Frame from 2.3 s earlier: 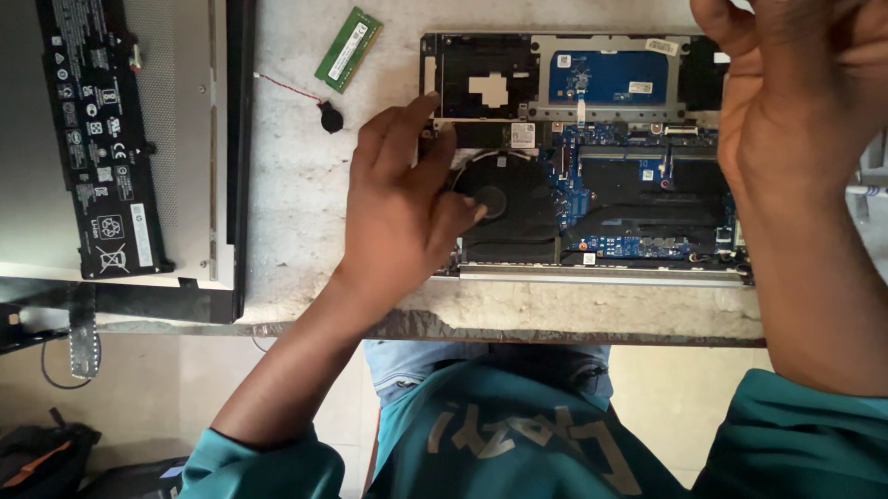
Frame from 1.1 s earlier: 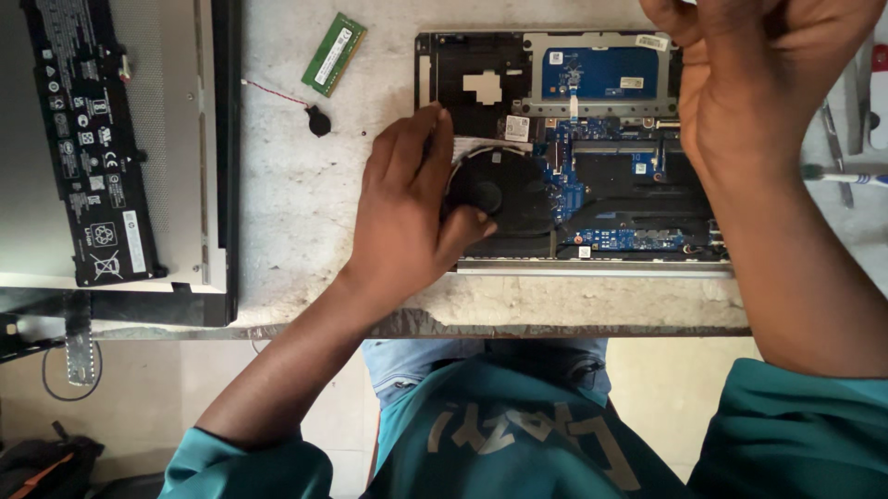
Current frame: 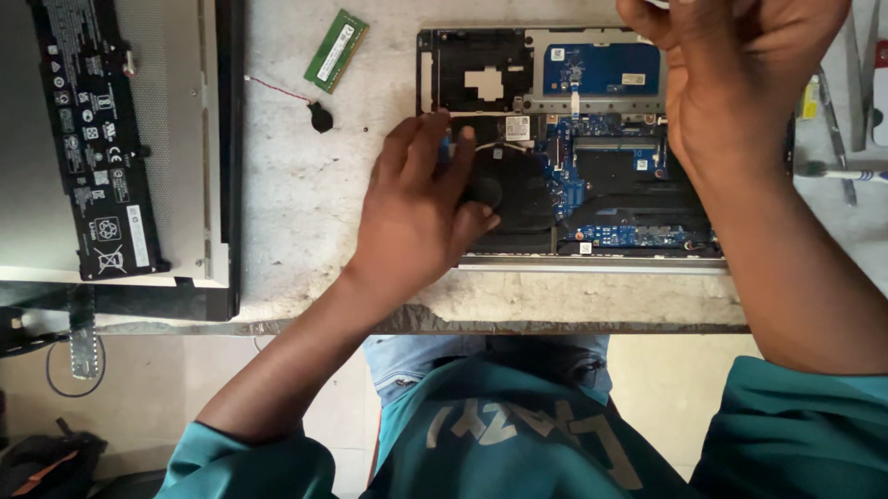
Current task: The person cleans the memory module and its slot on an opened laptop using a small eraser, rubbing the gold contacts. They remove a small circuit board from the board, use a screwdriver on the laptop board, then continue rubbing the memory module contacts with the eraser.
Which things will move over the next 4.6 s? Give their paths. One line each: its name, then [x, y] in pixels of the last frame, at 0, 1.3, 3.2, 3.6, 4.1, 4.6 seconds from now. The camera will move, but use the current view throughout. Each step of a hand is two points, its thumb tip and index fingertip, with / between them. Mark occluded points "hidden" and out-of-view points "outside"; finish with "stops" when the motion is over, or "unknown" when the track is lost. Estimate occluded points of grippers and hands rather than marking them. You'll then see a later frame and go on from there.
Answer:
dark-handled screwdriver: hidden [605, 50] [506, 45] [474, 44] [472, 70] [467, 59]
left hand: [481, 208]/[460, 133] [483, 217]/[472, 132] [488, 209]/[481, 124] stops
right hand: [691, 3]/[688, 33] [610, 73]/outside [522, 69]/[538, 38] [467, 74]/[487, 43] [467, 61]/[489, 47] [463, 70]/[476, 46]

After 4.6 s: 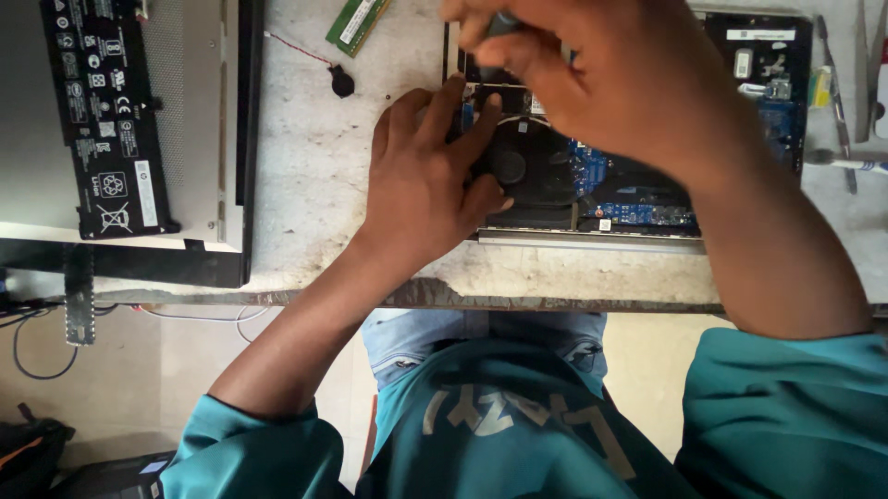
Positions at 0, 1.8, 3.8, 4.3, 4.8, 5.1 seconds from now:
dark-handled screwdriver: [494, 30] [508, 19] hidden hidden hidden hidden
left hand: [497, 191]/[494, 101] [493, 188]/[493, 103] [466, 92]/[473, 84] [465, 107]/[462, 97] [443, 104]/[455, 90] [448, 108]/[462, 92]
right hand: [489, 41]/[503, 18] [477, 47]/[478, 13] unknown

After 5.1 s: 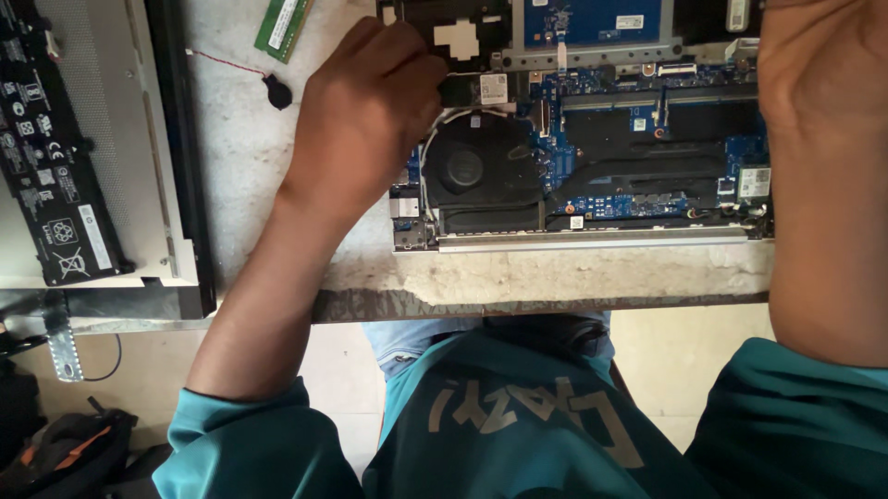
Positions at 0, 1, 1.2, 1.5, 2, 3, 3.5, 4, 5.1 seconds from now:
dark-handled screwdriver: hidden hidden hidden [584, 17] [597, 11] [656, 13] [578, 8] [508, 4] [483, 25]
left hand: [422, 99]/[434, 82] [432, 94]/[435, 82] [434, 95]/[436, 83] [436, 98]/[436, 90] [456, 153]/[446, 88] [480, 184]/[467, 98] [489, 176]/[476, 89] [495, 173]/[484, 82] [499, 172]/[488, 81]
right hand: outside/[842, 10] outside/[828, 5] outside/[825, 4] outside/[816, 4] outside/[810, 13] outside/[741, 20] unknown

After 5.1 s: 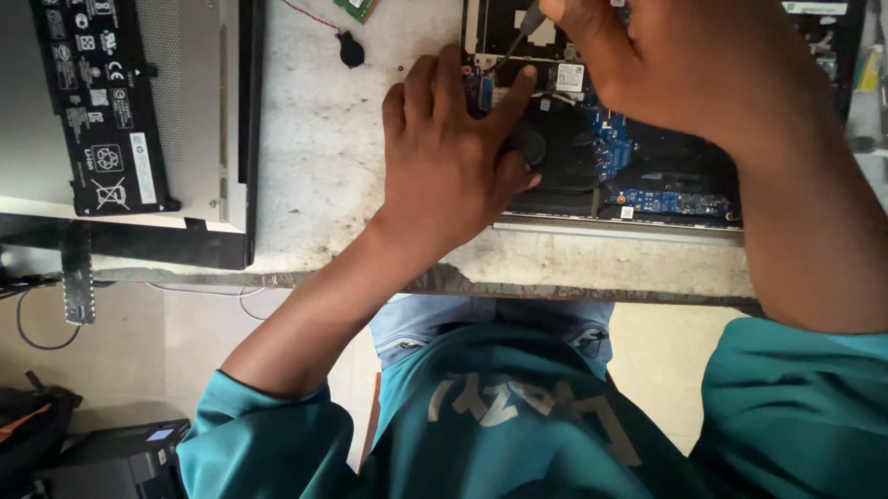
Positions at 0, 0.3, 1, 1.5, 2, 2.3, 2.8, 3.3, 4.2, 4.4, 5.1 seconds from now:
dark-handled screwdriver: [534, 15] [535, 6] [543, 3] [520, 9] outside outside [532, 0] [522, 17] outside outside [510, 19]
right hand: [575, 16]/[585, 6] [536, 32]/[547, 24] [523, 41]/[533, 13] [507, 52]/[513, 2] [516, 42]/[531, 22] [503, 34]/[526, 7] [511, 36]/outside [510, 18]/[534, 7] [521, 17]/[542, 1] [520, 9]/outside [471, 39]/[478, 29]

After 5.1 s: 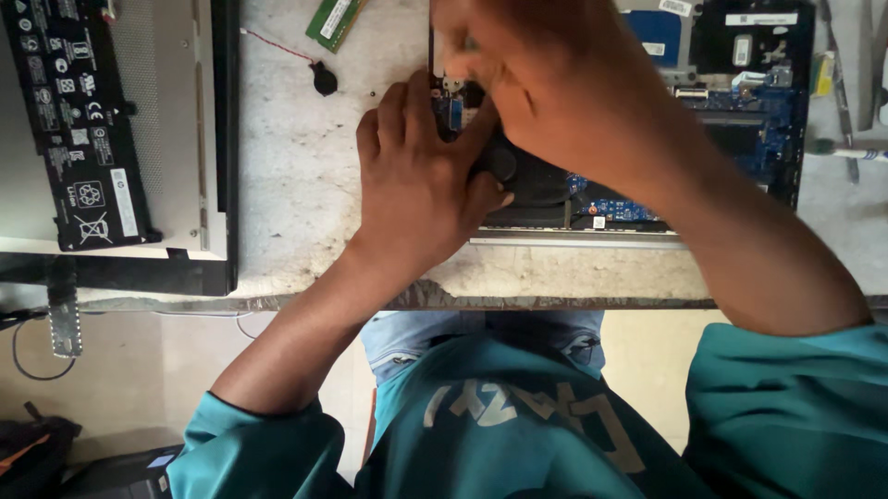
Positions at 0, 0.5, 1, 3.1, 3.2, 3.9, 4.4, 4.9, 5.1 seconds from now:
green memory module: [336, 18] [336, 18] [336, 18] [350, 8] [362, 9] [498, 23] [532, 65] [526, 76] [531, 87]
dark-handled screwdriver: [472, 44] [487, 33] outside outside stops
small white eraser in a yellow and blue sleeve: [823, 75] [823, 75] [823, 75] [823, 75] [823, 75] outside outside [642, 50] [642, 51]
left hand: [498, 184]/[497, 92] [499, 185]/[496, 95] [438, 145]/[420, 57] outside outside [471, 21]/outside [513, 82]/outside [518, 87]/[526, 5] [519, 97]/[526, 30]
right hand: [441, 63]/[446, 53] [482, 46]/[501, 26] [765, 10]/outside outside [821, 42]/[833, 20] outside [659, 22]/outside [627, 68]/[660, 5] [608, 77]/[627, 30]

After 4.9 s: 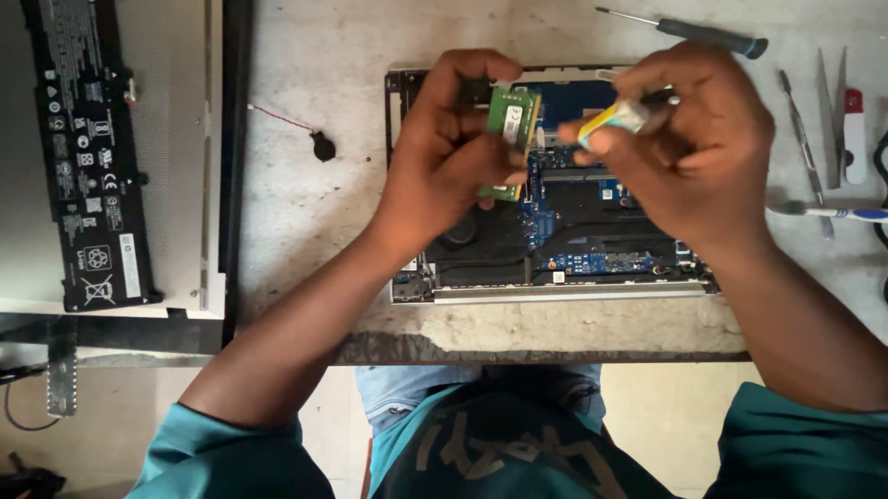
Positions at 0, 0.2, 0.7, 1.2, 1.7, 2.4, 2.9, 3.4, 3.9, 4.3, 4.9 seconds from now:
green memory module: [511, 141] [515, 151] [505, 136] [519, 148] [517, 172] [525, 186] [511, 174] [509, 165] [505, 117] [524, 148] [522, 142]
small white eraser in a yellow and blue sleeve: [612, 125] [613, 124] [594, 117] [589, 125] [555, 147] [566, 149] [517, 218] [510, 246] [603, 134] [592, 128] [589, 131]
left hand: [505, 148]/[510, 78] [507, 156]/[511, 98] [507, 142]/[501, 82] [524, 144]/[523, 92] [516, 142]/[506, 133] [520, 152]/[509, 134] [515, 149]/[499, 137] [503, 132]/[483, 115] [513, 143]/[499, 83] [527, 148]/[524, 133] [521, 149]/[519, 87]
right hand: [604, 132]/[630, 79] [588, 139]/[603, 100] [603, 141]/[588, 88] [576, 148]/[598, 94] [559, 172]/[564, 137] [567, 165]/[563, 143] [535, 214]/[527, 197] [535, 264]/[530, 260] [607, 159]/[610, 111] [605, 151]/[605, 102] [592, 156]/[596, 103]

